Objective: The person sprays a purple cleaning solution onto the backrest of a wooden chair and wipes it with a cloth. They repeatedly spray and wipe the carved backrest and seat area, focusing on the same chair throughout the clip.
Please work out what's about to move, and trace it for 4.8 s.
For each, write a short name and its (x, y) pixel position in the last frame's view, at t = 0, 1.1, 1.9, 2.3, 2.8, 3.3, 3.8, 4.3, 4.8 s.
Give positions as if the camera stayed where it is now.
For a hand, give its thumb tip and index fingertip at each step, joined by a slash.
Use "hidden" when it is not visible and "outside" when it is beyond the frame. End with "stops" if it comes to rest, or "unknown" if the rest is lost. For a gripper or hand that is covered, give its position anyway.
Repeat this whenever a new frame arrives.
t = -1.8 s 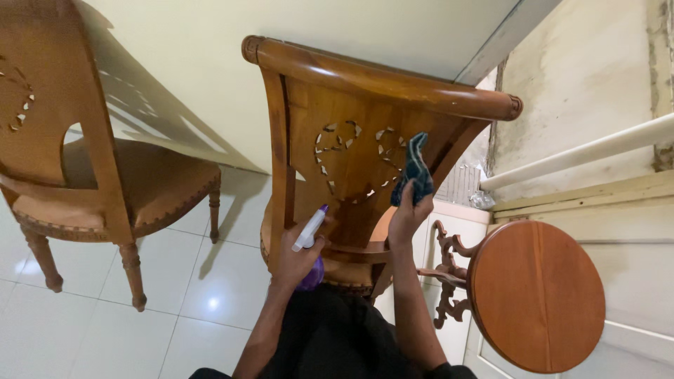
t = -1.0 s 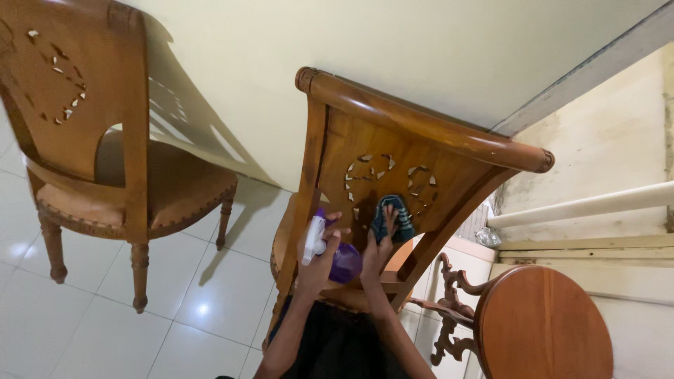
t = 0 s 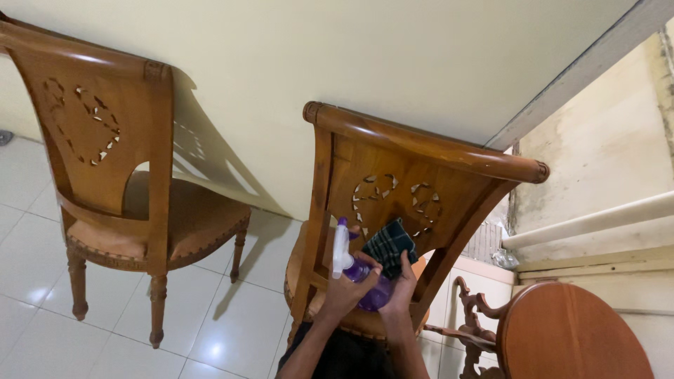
purple spray bottle: (358, 274) (342, 300) (335, 318) (337, 297) (327, 264) (319, 238) (303, 232) (281, 226) (298, 222)
dark green plaid cloth: (391, 247) (434, 260) (397, 247) (427, 204) (413, 235) (369, 254) (343, 165) (337, 198) (341, 176)
left hand: (381, 269)/(375, 257) (359, 300)/(355, 273) (352, 317)/(344, 280) (353, 299)/(346, 259) (338, 267)/(329, 232) (333, 240)/(328, 206) (313, 235)/(304, 211) (293, 222)/(276, 194) (309, 223)/(299, 191)
right hand: (406, 252)/(387, 246) (450, 266)/(441, 253) (377, 257)/(384, 244) (404, 211)/(413, 201) (394, 236)/(404, 223) (355, 264)/(352, 245) (322, 171)/(323, 156) (320, 209)/(322, 189) (337, 174)/(347, 163)

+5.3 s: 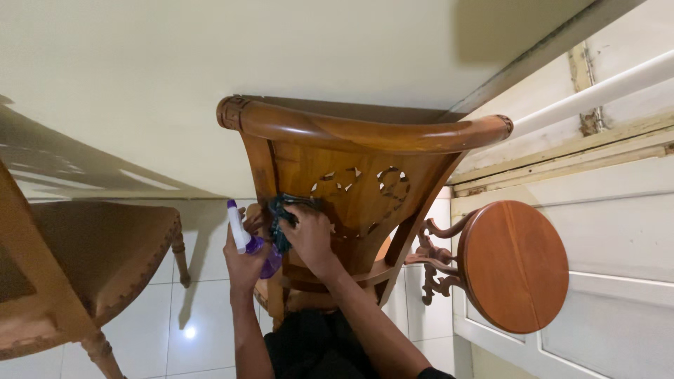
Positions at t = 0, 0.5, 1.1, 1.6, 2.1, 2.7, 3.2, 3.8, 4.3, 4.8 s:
purple spray bottle: (254, 246) (273, 269) (334, 251) (332, 237) (326, 238) (329, 239) (329, 250) (346, 314) outside outside
dark green plaid cloth: (290, 216) (318, 255) (400, 191) (376, 228) (377, 216) (403, 166) (352, 254) (396, 288) (434, 352) outside
left hand: (267, 242)/(244, 209) (288, 264)/(270, 233) (347, 252)/(343, 211) (345, 243)/(344, 203) (341, 242)/(339, 201) (344, 243)/(341, 203) (342, 250)/(341, 212) (363, 330)/(371, 274) outside/(404, 336) outside
right hand: (281, 219)/(286, 206) (311, 258)/(308, 246) (381, 203)/(389, 189) (360, 238)/(365, 227) (353, 227)/(361, 215) (382, 175)/(389, 162) (333, 270)/(336, 257) (426, 269)/(399, 260) (458, 323)/(444, 295) (475, 376)/(469, 368)

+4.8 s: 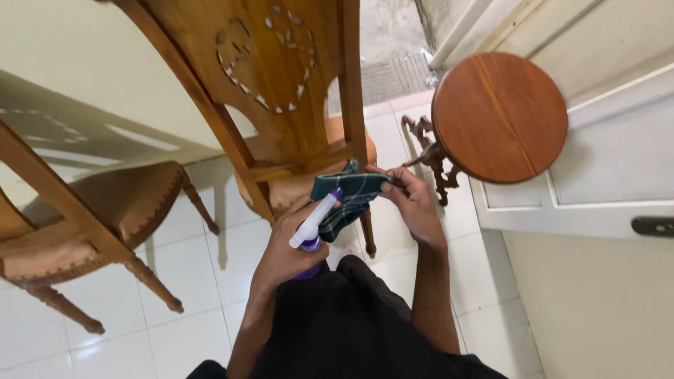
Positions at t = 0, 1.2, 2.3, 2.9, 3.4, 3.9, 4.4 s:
purple spray bottle: (311, 242) (255, 286) (305, 265) (325, 250) (277, 202) (295, 195) (307, 203)
dark green plaid cloth: (347, 198) (319, 238) (343, 201) (285, 70) (268, 128) (272, 147) (286, 160)
left hand: (323, 245)/(335, 201) (265, 293)/(276, 245) (319, 264)/(313, 220) (336, 239)/(317, 213) (285, 195)/(261, 175) (303, 183)/(277, 175) (313, 194)/(282, 189)
right hand: (381, 183)/(378, 181) (332, 235)/(324, 229) (366, 192)/(338, 193) (301, 101)/(279, 72) (288, 134)/(257, 135) (292, 151)/(263, 154) (303, 169)/(276, 164)

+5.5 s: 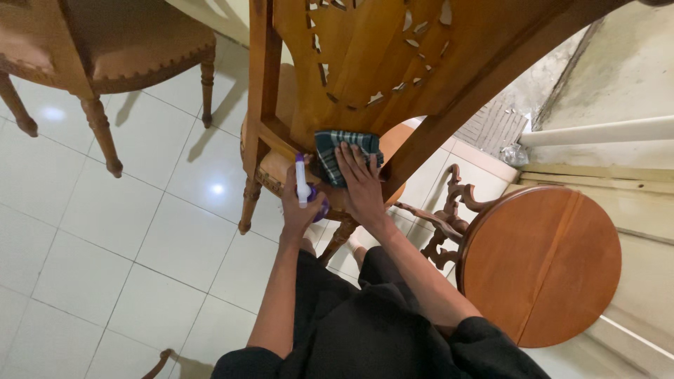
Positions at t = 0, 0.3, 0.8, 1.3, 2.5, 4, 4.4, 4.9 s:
purple spray bottle: (310, 194) (306, 193) (308, 196) (308, 195) (312, 197) (278, 218) (293, 210) (274, 215)
dark green plaid cloth: (348, 156) (346, 52) (299, 62) (379, 99) (381, 127) (288, 153) (302, 159) (294, 161)
left hand: (322, 192)/(297, 160) (318, 194)/(305, 160) (321, 196)/(303, 161) (321, 194)/(306, 161) (325, 194)/(312, 162) (289, 210)/(267, 183) (304, 205)/(282, 178) (286, 205)/(262, 177)
right hand: (350, 185)/(340, 150) (353, 88)/(329, 46) (318, 94)/(283, 64) (389, 121)/(366, 97) (370, 154)/(370, 120) (298, 183)/(280, 151) (301, 195)/(295, 158) (296, 193)/(291, 157)

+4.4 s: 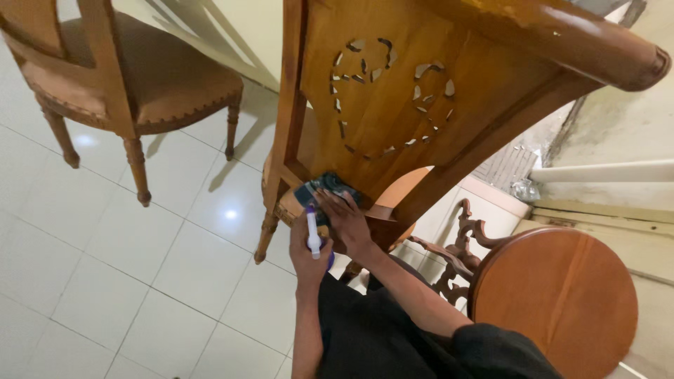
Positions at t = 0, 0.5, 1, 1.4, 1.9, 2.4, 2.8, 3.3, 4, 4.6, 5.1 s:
purple spray bottle: (318, 243) (299, 247) (320, 256) (320, 263) (336, 226) (331, 216) (327, 216) (325, 213) (321, 223) (333, 252) (355, 279)
dark green plaid cloth: (326, 194) (319, 196) (317, 194) (345, 209) (474, 182) (394, 181) (471, 92) (388, 141) (334, 136) (350, 197) (378, 215)
left hand: (328, 238)/(309, 212) (310, 238)/(290, 212) (327, 249)/(319, 224) (329, 256)/(311, 225) (348, 231)/(331, 197) (342, 216)/(323, 185) (339, 215)/(320, 187) (335, 213)/(315, 186) (332, 219)/(308, 198) (338, 252)/(320, 223) (367, 272)/(361, 250)
right hand: (325, 228)/(320, 194) (320, 226)/(316, 192) (310, 220)/(309, 186) (346, 235)/(340, 202) (469, 198)/(462, 185) (380, 203)/(382, 171) (444, 125)/(459, 83) (388, 168)/(370, 131) (350, 154)/(315, 136) (356, 222)/(341, 197) (394, 210)/(379, 203)

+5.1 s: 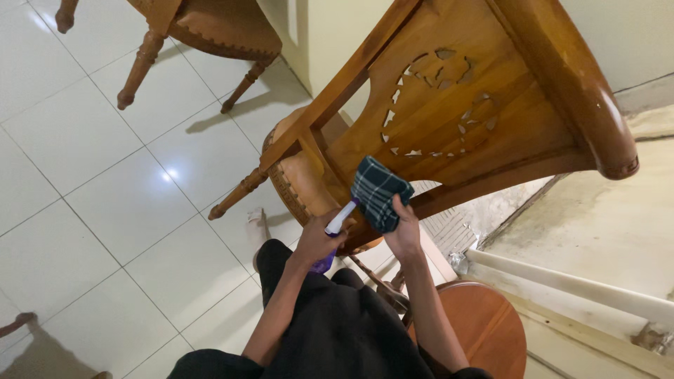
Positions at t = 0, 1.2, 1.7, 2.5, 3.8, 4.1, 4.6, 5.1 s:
purple spray bottle: (332, 235) (292, 243) (282, 237) (253, 147) (286, 173) (338, 184) (340, 178) (339, 176)
dark green plaid cloth: (380, 194) (371, 114) (319, 136) (360, 88) (358, 202) (415, 190) (410, 178) (399, 187)
left hand: (347, 234)/(349, 215) (305, 238)/(303, 212) (295, 230)/(293, 204) (267, 149)/(277, 127) (300, 176)/(312, 156) (347, 187)/(367, 170) stops
right hand: (398, 195)/(384, 186) (362, 143)/(357, 109) (298, 140)/(317, 123) (365, 84)/(367, 84) (359, 210)/(365, 207) (421, 191)/(420, 187) (419, 173)/(409, 173) (402, 179)/(399, 175)

